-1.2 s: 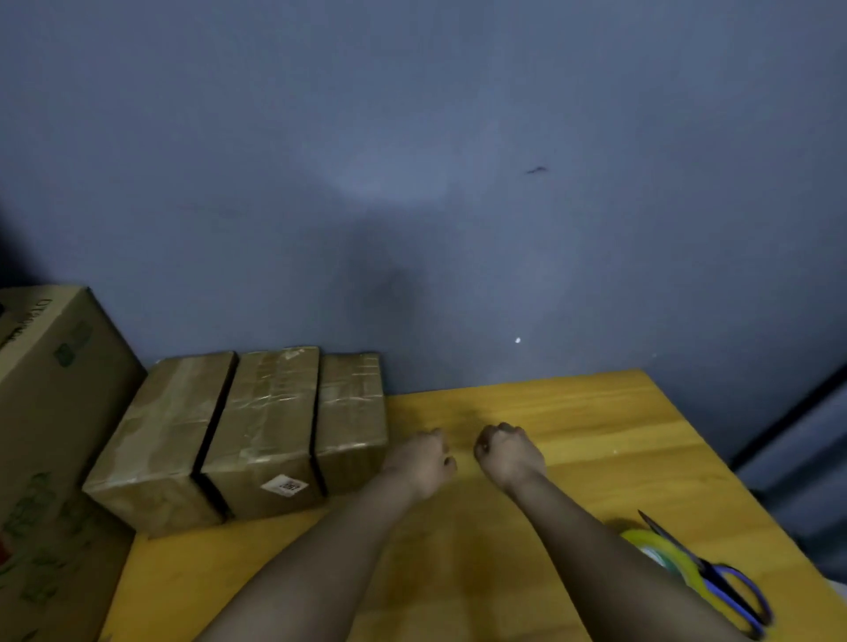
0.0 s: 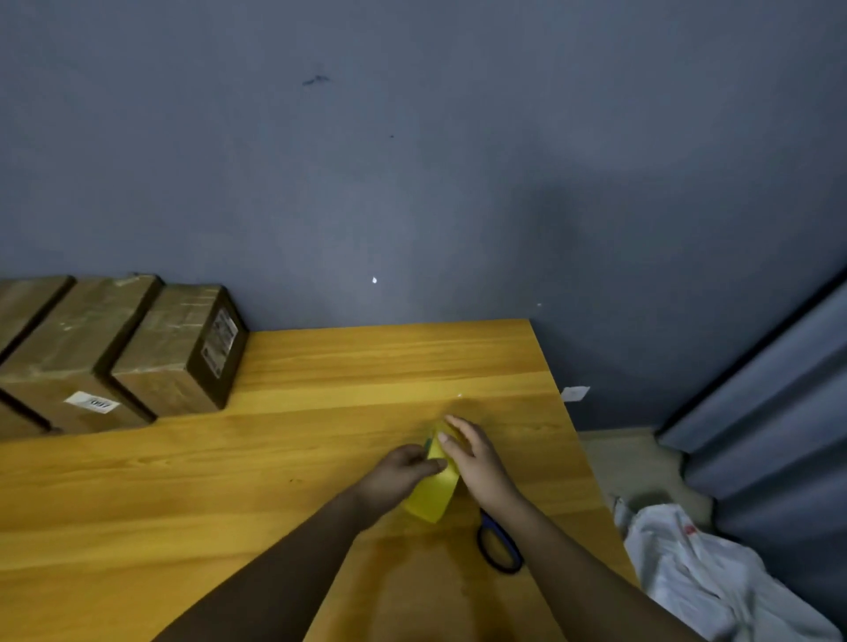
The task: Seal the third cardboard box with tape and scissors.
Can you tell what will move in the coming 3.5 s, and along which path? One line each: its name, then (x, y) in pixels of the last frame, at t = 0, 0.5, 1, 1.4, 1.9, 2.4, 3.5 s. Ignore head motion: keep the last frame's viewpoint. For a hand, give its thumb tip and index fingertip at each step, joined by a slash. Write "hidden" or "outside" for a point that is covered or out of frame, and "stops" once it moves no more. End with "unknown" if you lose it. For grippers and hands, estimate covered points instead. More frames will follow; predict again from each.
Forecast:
yellow tape roll: (434, 479) (433, 454) (399, 469) (385, 464) (269, 400) (250, 376) (234, 365)
blue-handled scissors: (492, 527) (492, 527) (487, 512) (468, 478) (349, 400) (318, 381) (314, 383)
left hand: (449, 458)/(442, 464) (445, 464)/(433, 460) (422, 491)/(415, 456) (401, 493)/(398, 454) (280, 425)/(287, 399) (252, 400)/(269, 379) (256, 383)/(263, 361)
right hand: (437, 428)/(440, 410) (454, 400)/(448, 412) (467, 544)/(494, 491) (444, 503)/(476, 463) (321, 415)/(361, 387) (294, 396)/(331, 376) (313, 390)/(344, 370)

